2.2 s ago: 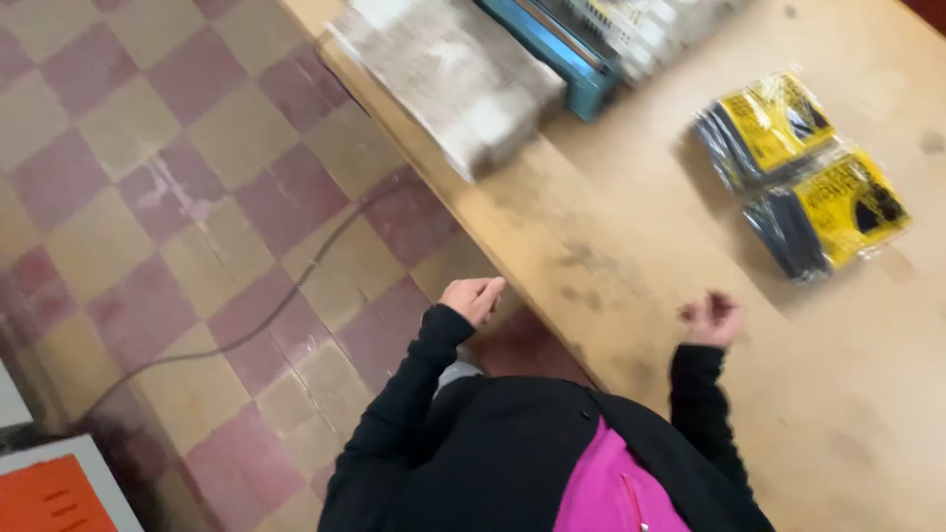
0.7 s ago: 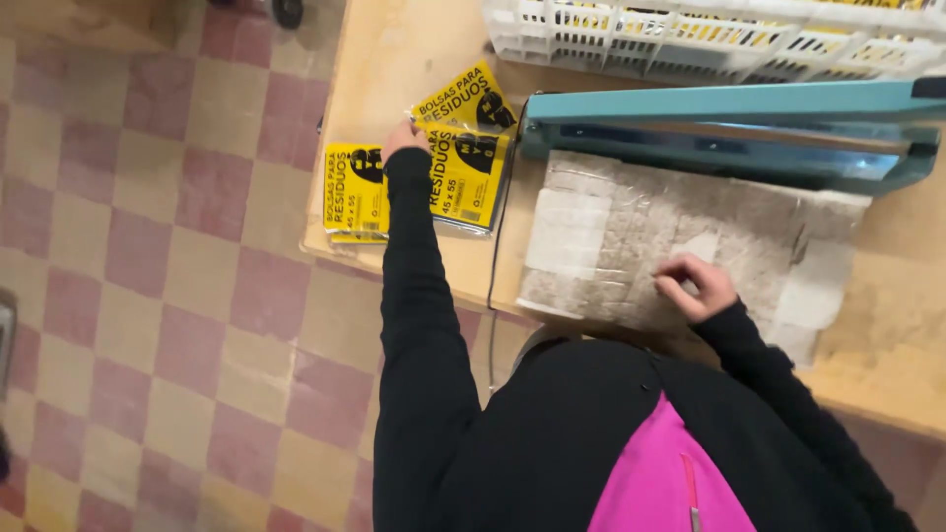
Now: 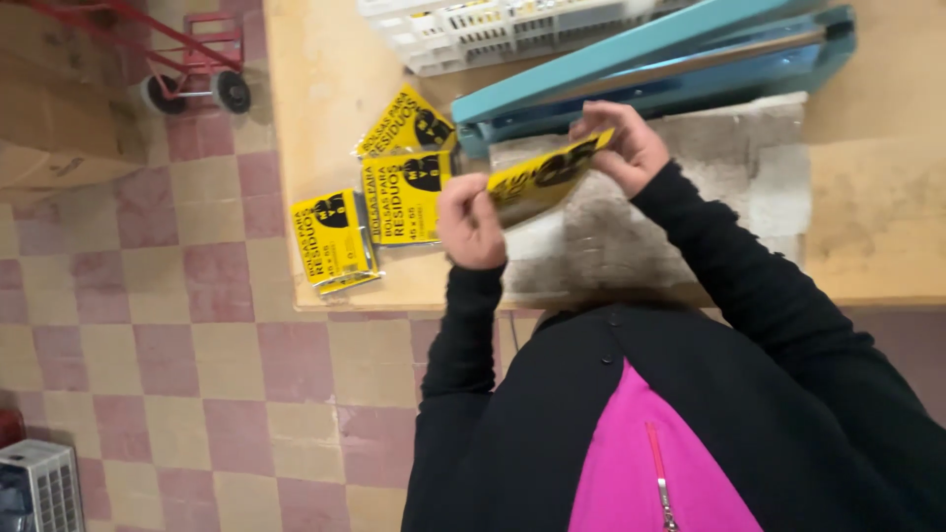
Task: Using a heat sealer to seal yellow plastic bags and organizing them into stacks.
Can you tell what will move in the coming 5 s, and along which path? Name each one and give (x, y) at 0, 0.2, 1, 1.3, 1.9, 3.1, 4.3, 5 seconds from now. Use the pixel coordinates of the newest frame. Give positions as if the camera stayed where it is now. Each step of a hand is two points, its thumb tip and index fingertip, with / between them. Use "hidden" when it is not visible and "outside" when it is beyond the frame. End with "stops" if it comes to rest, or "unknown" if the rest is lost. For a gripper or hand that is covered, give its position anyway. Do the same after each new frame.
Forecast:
teal heat sealer: (650, 71) (650, 71) (648, 75) (652, 92) (649, 97) (675, 66) (623, 67) (623, 67)
yellow packet of bags: (547, 174) (604, 171) (622, 150) (629, 158) (641, 149) (641, 149) (837, 178) (864, 161)
yellow packet of bags: (408, 198) (408, 198) (408, 198) (408, 198) (420, 211) (485, 216) (610, 212) (609, 140)
left hand: (483, 189)/(483, 184) (537, 153)/(534, 151) (558, 124)/(544, 132) (564, 129)/(552, 141) (389, 188)/(364, 191) (421, 238)/(420, 234) (525, 217)/(529, 216) (549, 111)/(539, 114)
right hand: (592, 162)/(594, 109) (647, 131)/(648, 125) (619, 42)/(644, 33) (627, 71)/(657, 55) (647, 82)/(674, 62) (651, 31)/(665, 18) (841, 154)/(893, 124) (656, 76)/(668, 80)

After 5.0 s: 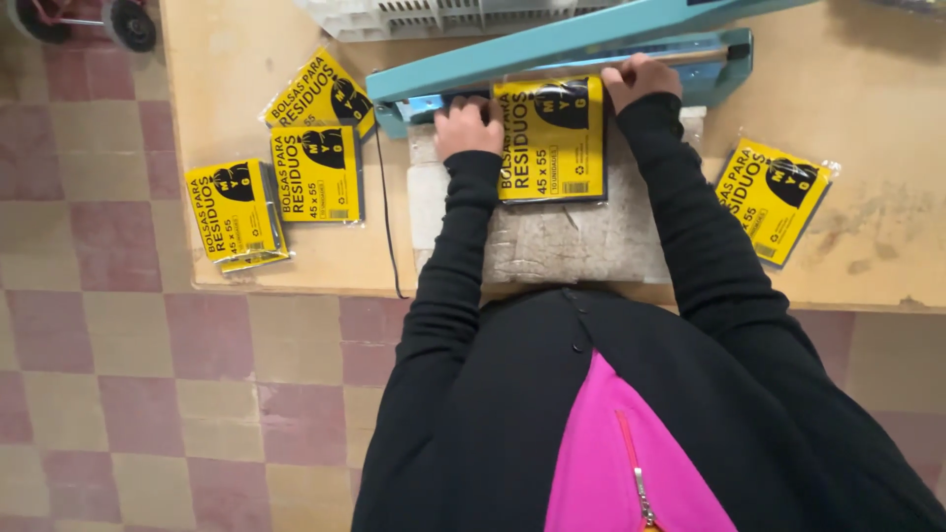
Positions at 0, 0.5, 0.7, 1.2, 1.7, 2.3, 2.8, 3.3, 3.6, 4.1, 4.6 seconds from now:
teal heat sealer: (562, 59) (566, 55) (565, 68) (552, 70) (556, 49) (574, 38) (574, 38) (574, 38) (574, 38) (574, 38) (564, 27)
yellow packet of bags: (550, 139) (547, 134) (545, 137) (528, 115) (528, 115) (528, 115) (611, 102) (777, 168) (793, 162) stops
yellow packet of bags: (316, 173) (316, 173) (316, 173) (326, 170) (326, 158) (299, 168) (432, 192) (584, 181) (556, 157) (560, 111) (551, 114)
left hand: (493, 102)/(483, 104) (496, 105)/(487, 107) (494, 103)/(484, 111) (304, 148)/(283, 142) (281, 129)/(269, 132) (246, 189)/(239, 186) (357, 211)/(352, 212) (514, 200)/(513, 197) (492, 141)/(492, 137) (502, 79)/(488, 79) (497, 84)/(484, 87)
right hand: (604, 71)/(617, 77) (553, 29)/(581, 14) (561, 49)/(586, 33) (570, 49)/(584, 38) (530, 23)/(553, 12) (569, 29)/(579, 42) (663, 92)/(697, 69) (737, 167)/(780, 111) (622, 116)/(616, 111) (610, 41)/(621, 48) outside

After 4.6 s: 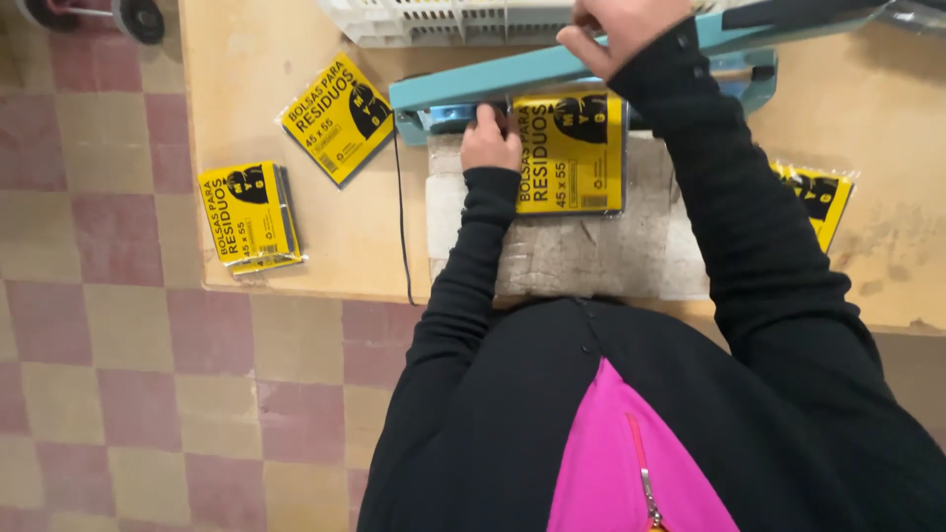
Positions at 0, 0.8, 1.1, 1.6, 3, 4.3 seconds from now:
teal heat sealer: (588, 71) (596, 86) (606, 91) (605, 78) (601, 85) (631, 60)
yellow packet of bags: (569, 154) (574, 153) (574, 153) (574, 153) (807, 198) (855, 188)
yellow packet of bags: (338, 118) (346, 118) (352, 136) (329, 130) (569, 229) (600, 138)
left hand: (512, 117)/(499, 120) (334, 99)/(313, 92) (320, 94)/(312, 90) (286, 105)/(278, 98) (504, 230)/(505, 227) (545, 113)/(537, 113)
right hand: (572, 41)/(594, 35) (570, 79)/(589, 57) (570, 81)/(588, 54) (567, 63)/(586, 44) (741, 188)/(800, 134) (606, 28)/(628, 22)

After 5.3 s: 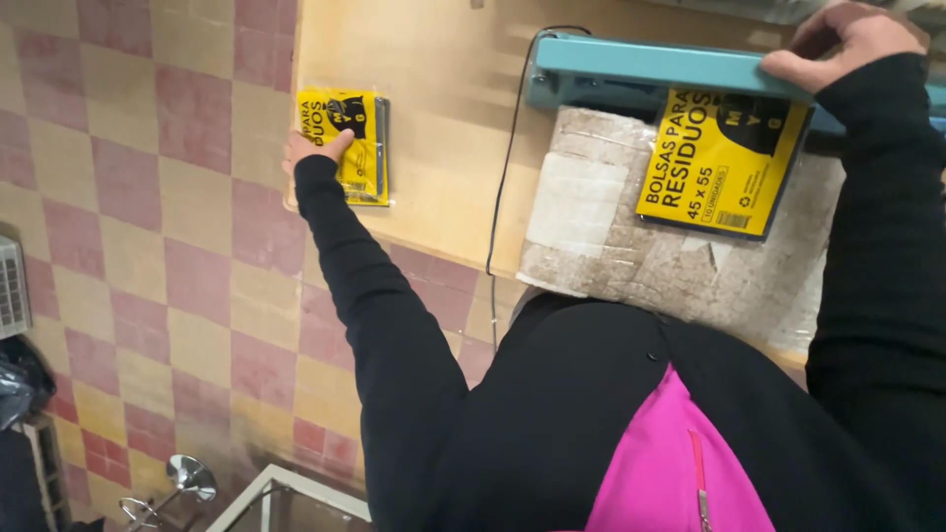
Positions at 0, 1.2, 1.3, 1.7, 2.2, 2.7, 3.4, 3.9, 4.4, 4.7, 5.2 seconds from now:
teal heat sealer: (746, 77) (806, 58) (806, 58) (806, 58) (806, 58) (806, 58) (806, 58) (764, 42) (750, 42) (766, 37) (766, 39)
yellow packet of bags: (721, 163) (681, 104) (669, 105) (850, 168) (940, 210) stops
yellow packet of bags: (338, 140) (474, 154) (497, 145) (669, 219) (773, 214) (747, 132) (737, 120) (711, 124) (720, 114) stops
yellow packet of bags: hidden hidden (517, 157) (517, 157) (517, 157) (517, 157) (517, 157) (517, 157) (517, 157) (479, 137) (458, 148)
left hand: (349, 135)/(295, 130) (422, 130)/(412, 126) (435, 126)/(424, 126) (551, 184)/(540, 173) (673, 161)/(674, 155) (668, 58)/(651, 62) (658, 53)/(639, 63) (642, 62)/(626, 73) (562, 79)/(550, 93) (445, 101)/(415, 94) (429, 110)/(405, 107)
right hand: (777, 67)/(811, 51) (719, 81)/(766, 63) (709, 85)/(752, 63) (912, 166)/outside (778, 172)/(782, 144) (800, 51)/(805, 54) (818, 58)/(841, 68) outside (742, 15)/outside (750, 11)/outside (737, 3)/outside

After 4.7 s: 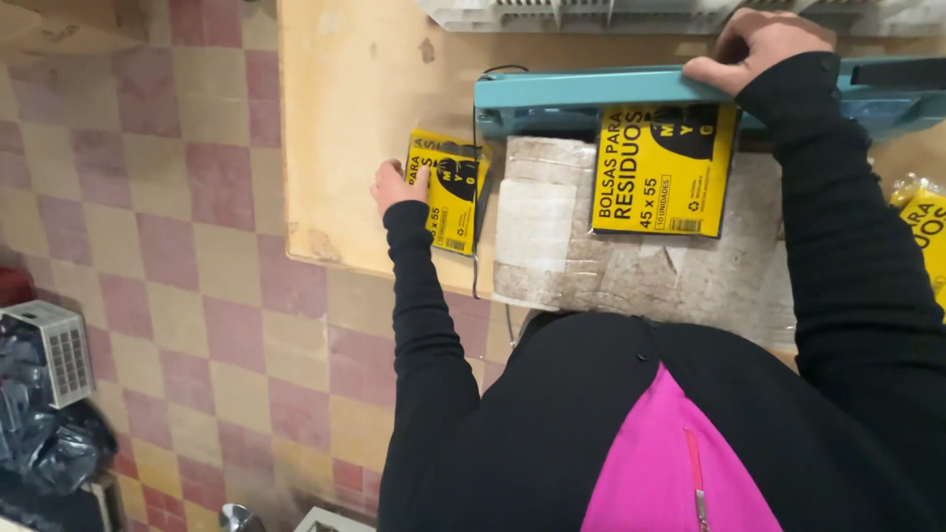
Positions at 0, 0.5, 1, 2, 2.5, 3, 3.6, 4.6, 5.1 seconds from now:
teal heat sealer: (709, 92) (709, 94) (714, 86) (695, 98) (695, 98) (695, 98) (676, 119) (693, 128) (700, 108)
yellow packet of bags: (664, 168) (664, 168) (664, 168) (896, 216) (883, 228) stops
yellow packet of bags: (445, 199) (434, 209) (456, 227) (684, 238) (654, 194) (653, 185) (636, 195) (649, 197) (649, 197)
yellow packet of bags: hidden hidden (463, 203) (463, 203) (463, 203) (463, 203) (463, 203) (446, 214) (404, 216)
left hand: (420, 167)/(391, 163) (411, 174)/(390, 173) (426, 195)/(413, 188) (610, 209)/(600, 198) (592, 133)/(580, 137) (591, 128)/(572, 136) (583, 142)/(571, 154) (407, 178)/(399, 179) (360, 201)/(357, 195)
right hand: (688, 70)/(727, 55) (671, 65)/(712, 42) (705, 59)/(721, 54) (890, 196)/outside (719, 119)/(718, 125) (721, 114)/(740, 130) (666, 99)/(693, 79) (663, 100)/(691, 82) (702, 58)/(713, 55)

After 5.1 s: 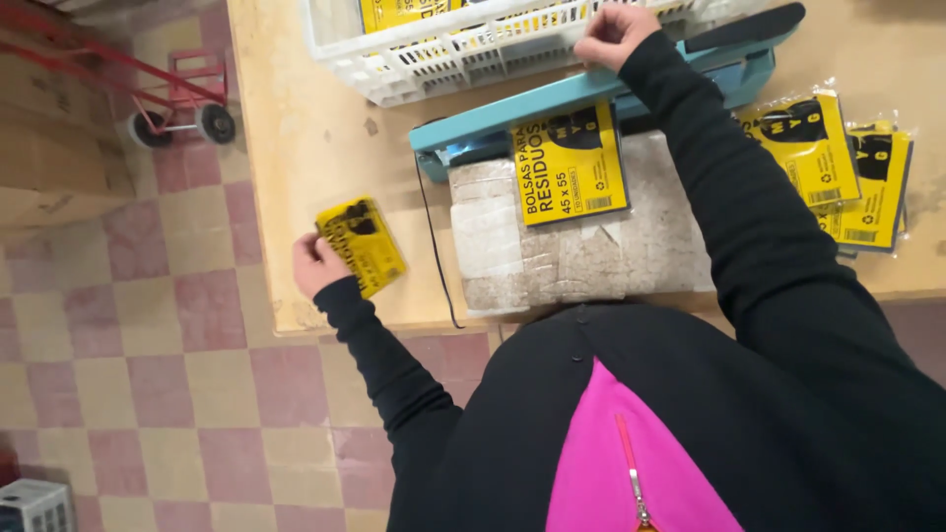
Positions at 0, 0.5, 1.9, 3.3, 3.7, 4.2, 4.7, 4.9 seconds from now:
teal heat sealer: (597, 92) (605, 87) (605, 87) (613, 98) (617, 85) (628, 87) (646, 93) (646, 93)
yellow packet of bags: (569, 163) (581, 157) (821, 162) stops
yellow packet of bags: (361, 247) (391, 238) (590, 169) (587, 163) (586, 158) (587, 157) (592, 163) (607, 180)
left hand: (319, 241)/(316, 237) (328, 266)/(322, 263) (531, 141)/(520, 145) (551, 157)/(524, 149) (559, 177)/(518, 161) (562, 169)/(528, 167) (557, 183)/(542, 182) (567, 199)/(561, 196)
right hand: (577, 46)/(587, 43) (608, 134)/(631, 114) (634, 90)/(640, 93) (588, 85)/(605, 67) (578, 84)/(592, 69) (581, 79)/(596, 64) (654, 109)/(660, 101) (637, 155)/(662, 111)

